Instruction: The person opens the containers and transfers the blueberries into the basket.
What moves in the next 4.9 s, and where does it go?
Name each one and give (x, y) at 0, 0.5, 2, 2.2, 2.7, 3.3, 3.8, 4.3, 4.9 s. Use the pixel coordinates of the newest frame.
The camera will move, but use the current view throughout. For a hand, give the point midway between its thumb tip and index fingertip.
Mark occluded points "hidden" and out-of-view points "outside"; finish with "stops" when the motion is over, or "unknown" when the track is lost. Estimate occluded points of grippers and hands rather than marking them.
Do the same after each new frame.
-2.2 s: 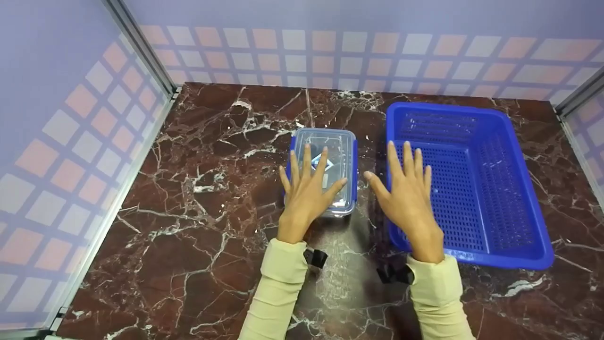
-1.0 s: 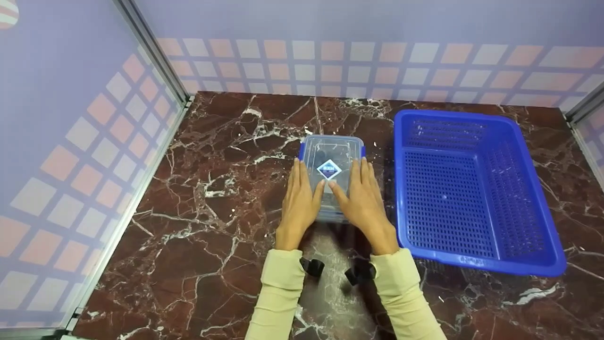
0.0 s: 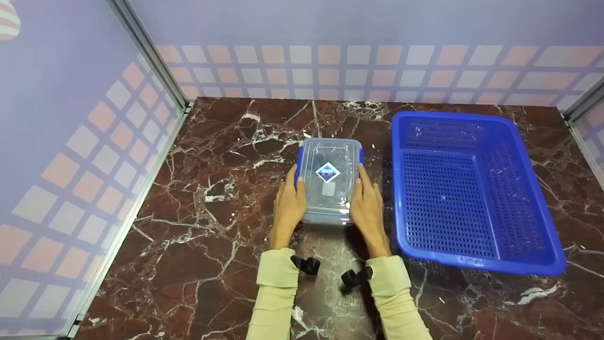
clear plastic lid with diamond label: (328, 177) (328, 176) (329, 177) (329, 177) (330, 177) (329, 177) (329, 177) (329, 171) (320, 168)
left hand: (295, 167) (291, 168) (286, 173) (286, 174) (285, 176) (297, 175) (298, 176) (297, 172) (287, 168)
right hand: (357, 167) (360, 168) (367, 177) (368, 177) (365, 177) (359, 176) (357, 177) (357, 172) (347, 167)

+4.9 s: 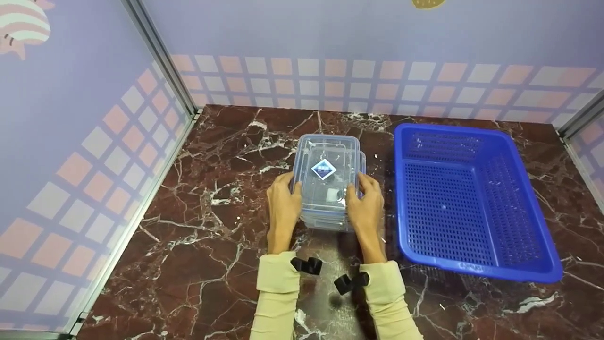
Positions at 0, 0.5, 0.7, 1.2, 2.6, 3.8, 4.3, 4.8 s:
clear plastic lid with diamond label: (326, 174) (312, 172) (303, 172) (289, 176) (262, 183) (255, 194) stops
left hand: (294, 173) (278, 173) (272, 172) (258, 176) (231, 182) (225, 191) (228, 194) (229, 196)
right hand: (352, 174) (336, 174) (328, 174) (313, 178) (277, 190) (267, 202) (270, 205) (270, 206)

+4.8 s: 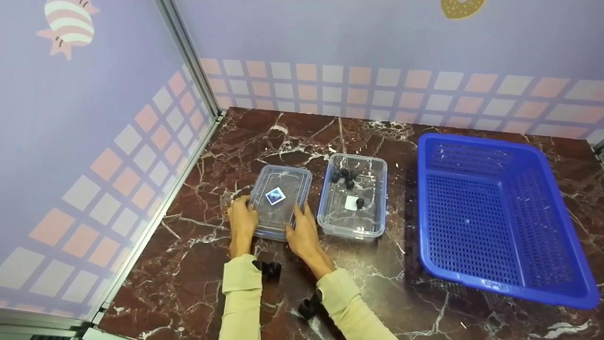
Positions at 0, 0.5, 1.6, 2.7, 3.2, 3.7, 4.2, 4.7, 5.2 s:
dark blueberry: (361, 202) (361, 202) (361, 202) hidden hidden hidden hidden hidden (349, 187)
left hand: (249, 197) (249, 198) (249, 194) (315, 182) (325, 186) stops
right hand: (288, 210) (289, 209) (277, 197) (336, 176) (347, 177) (349, 183) (351, 197) (352, 202) (345, 181)

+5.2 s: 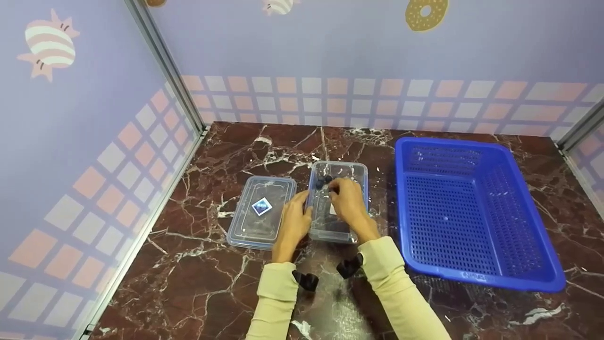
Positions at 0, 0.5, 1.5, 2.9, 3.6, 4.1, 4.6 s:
dark blueberry: (331, 192) (344, 171) hidden (436, 196) (432, 191) stops
right hand: (327, 186) (342, 167) (421, 162) (431, 190) (419, 138) (366, 144) (338, 163)

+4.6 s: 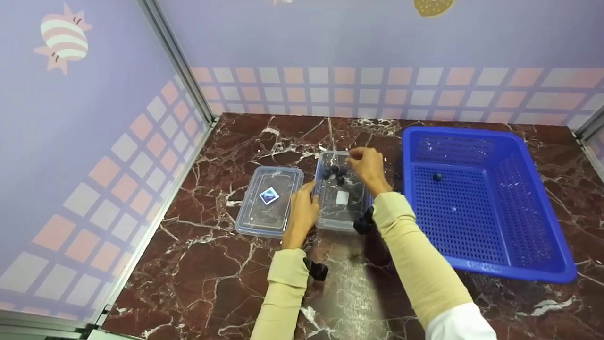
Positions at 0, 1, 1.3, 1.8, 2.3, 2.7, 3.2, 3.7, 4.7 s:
dark blueberry: (340, 180) (340, 180) (339, 181) (339, 180) (339, 170) (359, 148) (385, 137) (408, 150) (450, 174)
right hand: (345, 152) (337, 175) (337, 176) (337, 176) (336, 162) (354, 141) (381, 129) (407, 131) (447, 166)

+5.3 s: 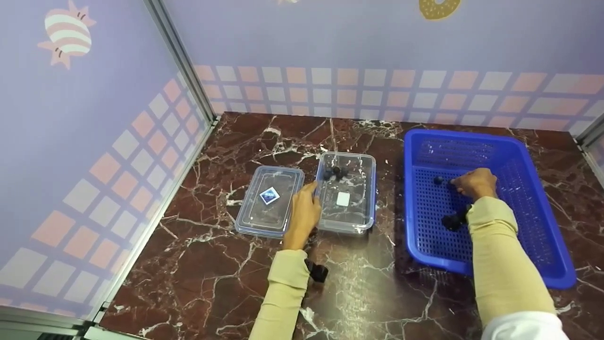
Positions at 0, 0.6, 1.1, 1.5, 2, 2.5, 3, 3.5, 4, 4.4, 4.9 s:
dark blueberry: (343, 172) (343, 172) (343, 172) (343, 172) (343, 172) (343, 172) (343, 172) (344, 174) (344, 175) (343, 171) (352, 160)
right hand: (451, 179) (456, 172) (421, 133) (381, 133) (355, 147) (344, 160) (342, 165) (342, 168) (346, 171) (341, 166) (349, 154)

